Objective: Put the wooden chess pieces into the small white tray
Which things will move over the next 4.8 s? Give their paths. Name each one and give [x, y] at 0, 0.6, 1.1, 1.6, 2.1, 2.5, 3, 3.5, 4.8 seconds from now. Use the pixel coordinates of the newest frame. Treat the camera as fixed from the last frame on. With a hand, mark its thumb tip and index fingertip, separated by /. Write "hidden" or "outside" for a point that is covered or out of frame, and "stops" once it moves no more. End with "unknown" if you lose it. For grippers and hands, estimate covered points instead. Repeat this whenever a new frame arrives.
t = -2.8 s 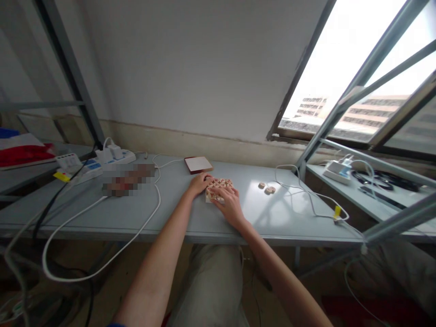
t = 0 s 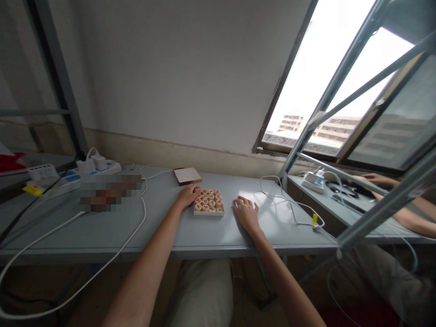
printed chess box lid with white inside: [187, 175] [187, 175] [187, 175] [187, 175] [187, 175] [182, 179] [231, 187] [209, 205] [206, 193]
round wooden chess piece: [247, 202] [247, 202] [247, 202] [241, 207] [220, 206] [219, 209] hidden hidden hidden
left hand: [202, 190]/[201, 191] [201, 190]/[201, 191] [202, 189]/[201, 191] [202, 189]/[201, 192] [187, 181]/[188, 178] [186, 185]/[186, 186] [214, 183]/[215, 183] [203, 198]/[193, 189] [200, 183]/[193, 180]
right hand: [236, 206]/[234, 202] [222, 207]/[221, 203] [218, 209]/[220, 208] [240, 207]/[238, 205] [221, 210]/[219, 204] [223, 211]/[220, 210] [246, 199]/[240, 189] [217, 204]/[219, 192] [215, 186]/[216, 183]

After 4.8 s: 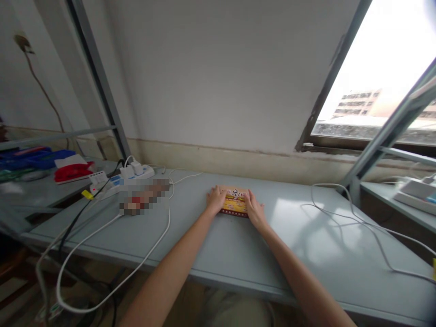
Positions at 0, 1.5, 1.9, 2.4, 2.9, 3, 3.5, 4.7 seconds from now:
printed chess box lid with white inside: [234, 202] [198, 185] stops
small white tray: [236, 220] [236, 220] [236, 220] [236, 220] [235, 199] [235, 199] [238, 210] [238, 210]
left hand: [226, 190]/[220, 186] [167, 189]/[157, 177] [166, 191]/[155, 178] [189, 177]/[184, 171] [221, 181]/[222, 181] [221, 182]/[223, 183] [221, 190]/[226, 191] [224, 194]/[227, 194]
right hand: [244, 195]/[246, 189] [250, 191]/[253, 184] [249, 192]/[251, 184] [248, 193]/[250, 185] [248, 191]/[245, 188] [247, 192]/[244, 189] [245, 197]/[244, 195] [252, 203]/[253, 201]

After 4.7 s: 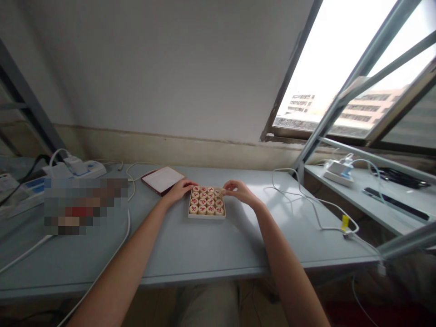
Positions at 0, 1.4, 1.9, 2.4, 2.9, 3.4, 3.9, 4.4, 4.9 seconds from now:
round wooden chess piece: [222, 192] [230, 188] stops
round wooden chess piece: [219, 210] [220, 209] [232, 203] hidden hidden hidden [259, 199] stops
round wooden chess piece: hidden hidden hidden hidden hidden hidden [217, 197] [246, 183] [253, 183]
right hand: [223, 193]/[224, 191] [220, 214]/[217, 208] [231, 204]/[234, 201] [225, 192]/[224, 184] [237, 187]/[236, 179] [256, 188]/[252, 181] [220, 200]/[213, 192] [244, 184]/[243, 181] [219, 206]/[211, 199]

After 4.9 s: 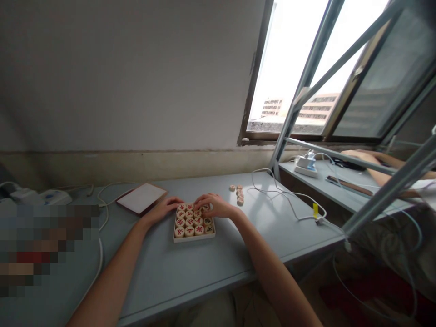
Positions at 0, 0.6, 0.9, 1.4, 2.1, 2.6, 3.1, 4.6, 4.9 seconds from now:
round wooden chess piece: [198, 210] [231, 189] [234, 191] hidden hidden hidden hidden hidden hidden
round wooden chess piece: hidden hidden [198, 218] [225, 196] [233, 196] hidden hidden hidden hidden
round wooden chess piece: hidden hidden hidden [201, 229] [200, 223] [230, 201] hidden hidden hidden
round wooden chess piece: hidden hidden hidden hidden hidden hidden [188, 205] [229, 195] hidden
right hand: [203, 215]/[195, 210] [228, 191]/[224, 187] [204, 223]/[194, 216] [223, 202]/[221, 196] [203, 228]/[194, 219] [230, 202]/[227, 200] [193, 211]/[184, 206] [225, 192]/[226, 190] [202, 210]/[198, 205]

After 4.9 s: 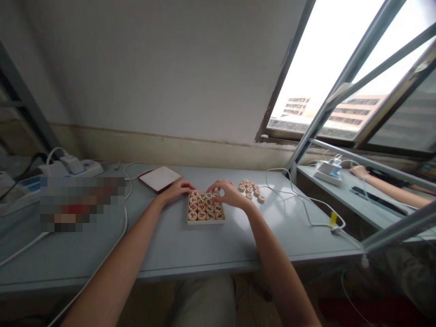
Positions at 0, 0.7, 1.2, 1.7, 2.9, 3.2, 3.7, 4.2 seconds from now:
round wooden chess piece: hidden hidden hidden hidden [202, 193] [240, 186] hidden hidden
right hand: [214, 199]/[211, 194] [215, 197]/[212, 192] [225, 197]/[219, 193] [206, 221]/[198, 213] [205, 194]/[203, 189] [239, 184]/[238, 182] [201, 211]/[194, 200] [198, 207]/[192, 198]

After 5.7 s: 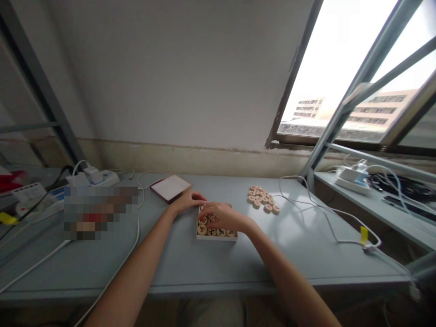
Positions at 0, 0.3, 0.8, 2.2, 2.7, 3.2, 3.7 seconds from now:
round wooden chess piece: [203, 221] [212, 206] hidden hidden hidden hidden hidden
round wooden chess piece: hidden hidden hidden hidden [227, 208] [248, 196] hidden
right hand: [209, 223]/[199, 218] [217, 211]/[211, 205] [245, 203]/[240, 200] [232, 205]/[234, 202] [223, 206]/[228, 204] [248, 194]/[252, 193] [220, 211]/[223, 206]

